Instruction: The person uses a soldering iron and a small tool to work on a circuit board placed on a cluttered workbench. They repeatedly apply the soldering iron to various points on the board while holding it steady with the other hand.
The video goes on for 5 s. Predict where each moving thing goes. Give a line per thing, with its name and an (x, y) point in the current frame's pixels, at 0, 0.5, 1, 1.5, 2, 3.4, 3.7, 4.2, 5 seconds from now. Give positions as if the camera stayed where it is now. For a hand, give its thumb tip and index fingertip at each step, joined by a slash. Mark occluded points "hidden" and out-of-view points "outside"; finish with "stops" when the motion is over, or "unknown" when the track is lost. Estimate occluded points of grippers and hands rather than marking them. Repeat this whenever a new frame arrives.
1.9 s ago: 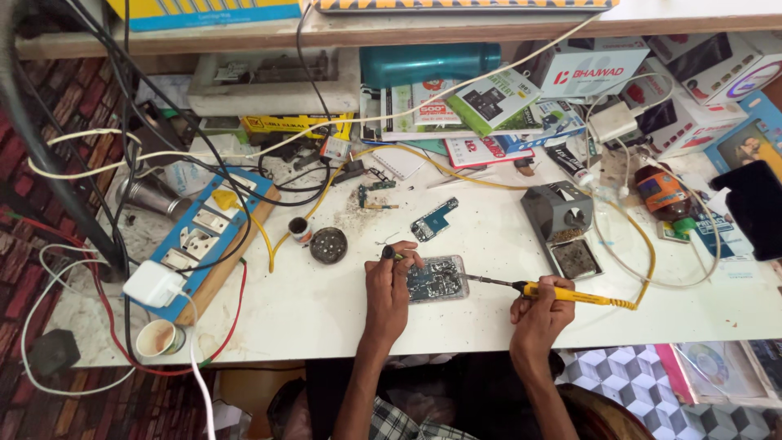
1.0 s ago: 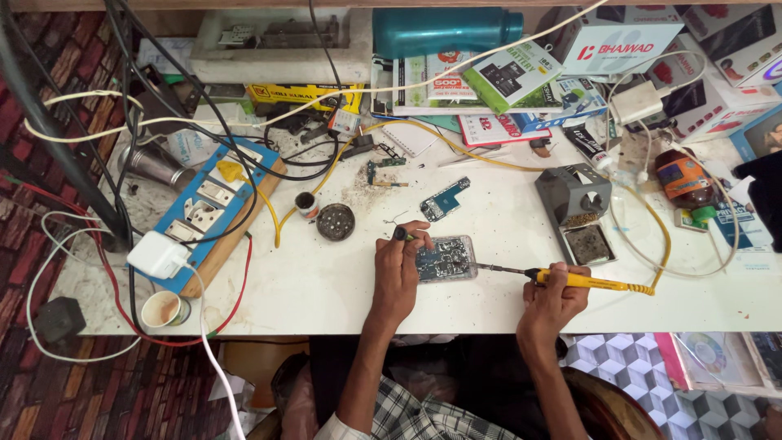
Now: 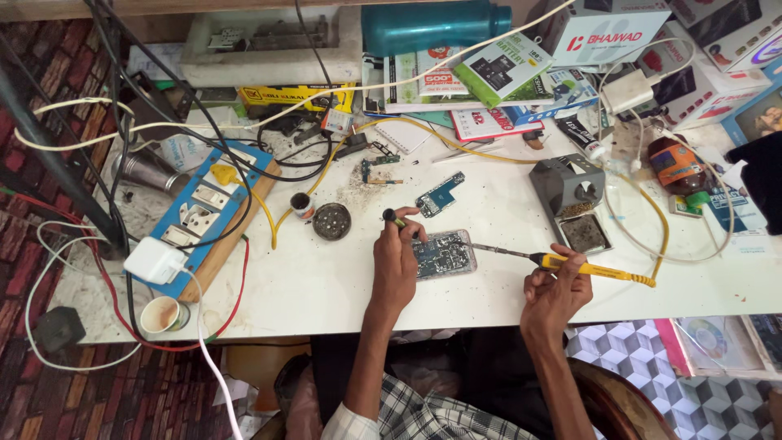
left hand: (409, 221)/(419, 215) (410, 230)/(421, 209) (406, 225)/(417, 202) (403, 223)/(400, 192) (399, 220)/(401, 193) (403, 223)/(408, 198) stops
right hand: (582, 257)/(554, 250) (563, 246)/(553, 259) (559, 251)/(548, 264) (554, 247)/(543, 262) (557, 248)/(547, 261) (560, 246)/(545, 258) (559, 246)/(544, 258) (558, 246)/(544, 258) (551, 244)/(538, 259)

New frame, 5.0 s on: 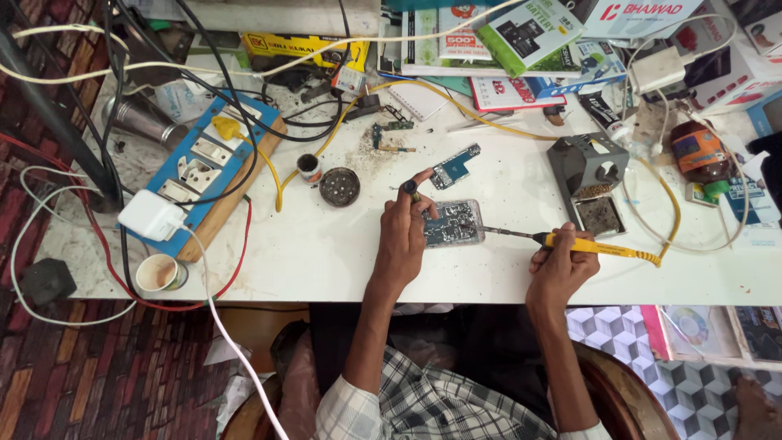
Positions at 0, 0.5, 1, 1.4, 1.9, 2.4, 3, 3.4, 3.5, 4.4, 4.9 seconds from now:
yellow soldering iron: (572, 243) (575, 221) (573, 200) (562, 168) (563, 176) (570, 201) (568, 236) (571, 238) (570, 239) (569, 239) (565, 232)
small green and black screwdriver: (415, 194) (416, 198) (431, 198) (425, 196) (430, 197) (415, 193) (422, 205) (414, 218) (415, 221) (418, 188) (421, 195)
left hand: (419, 196)/(430, 167) (419, 199)/(431, 173) (429, 207)/(444, 179) (423, 203)/(437, 187) (428, 205)/(440, 199) (422, 196)/(434, 187) (429, 205)/(434, 200) (424, 214)/(434, 212) (426, 218)/(435, 211) (429, 191)/(438, 185) (429, 199)/(443, 190)
right hand: (571, 224)/(555, 240) (570, 202)/(558, 225) (565, 184)/(557, 203) (547, 157)/(543, 182) (550, 166)/(547, 186) (564, 186)/(558, 205) (577, 216)/(553, 234) (575, 219)/(561, 235) (574, 219)/(562, 235) (572, 216)/(560, 239) (563, 214)/(552, 229)

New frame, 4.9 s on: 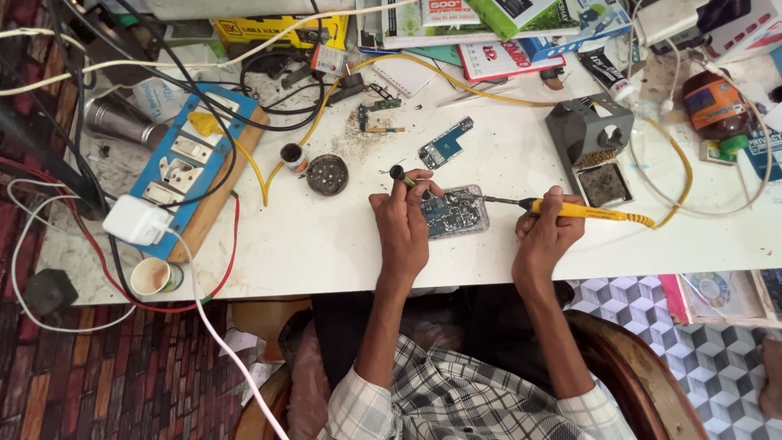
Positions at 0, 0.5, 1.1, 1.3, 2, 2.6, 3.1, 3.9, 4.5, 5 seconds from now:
yellow soldering iron: (562, 209) (561, 207) (562, 208) (561, 208) (571, 211) (596, 211) (574, 225) stops
right hand: (560, 190)/(548, 207) (556, 189)/(546, 206) (557, 190)/(548, 207) (555, 190)/(547, 205) (576, 198)/(554, 199) (602, 192)/(596, 212) (576, 209)/(556, 220) (563, 208)/(546, 221) stops

